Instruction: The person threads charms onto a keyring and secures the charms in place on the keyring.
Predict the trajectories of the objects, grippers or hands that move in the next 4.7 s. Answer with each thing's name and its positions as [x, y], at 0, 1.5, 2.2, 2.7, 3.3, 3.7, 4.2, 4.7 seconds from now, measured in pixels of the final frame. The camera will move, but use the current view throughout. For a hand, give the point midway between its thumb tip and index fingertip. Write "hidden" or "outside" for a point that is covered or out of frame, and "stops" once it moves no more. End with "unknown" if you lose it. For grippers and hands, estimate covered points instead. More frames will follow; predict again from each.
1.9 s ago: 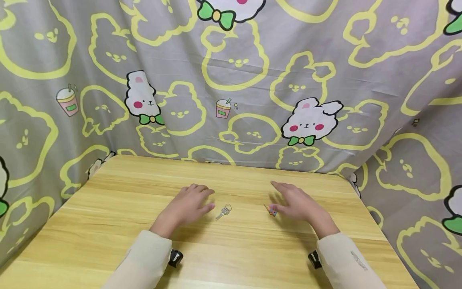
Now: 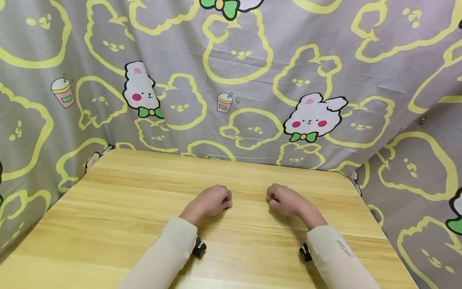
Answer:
left hand: [230, 207] [237, 188] [240, 188] [241, 184] stops
right hand: [271, 203] [245, 191] [246, 190] [246, 190] [245, 191] stops

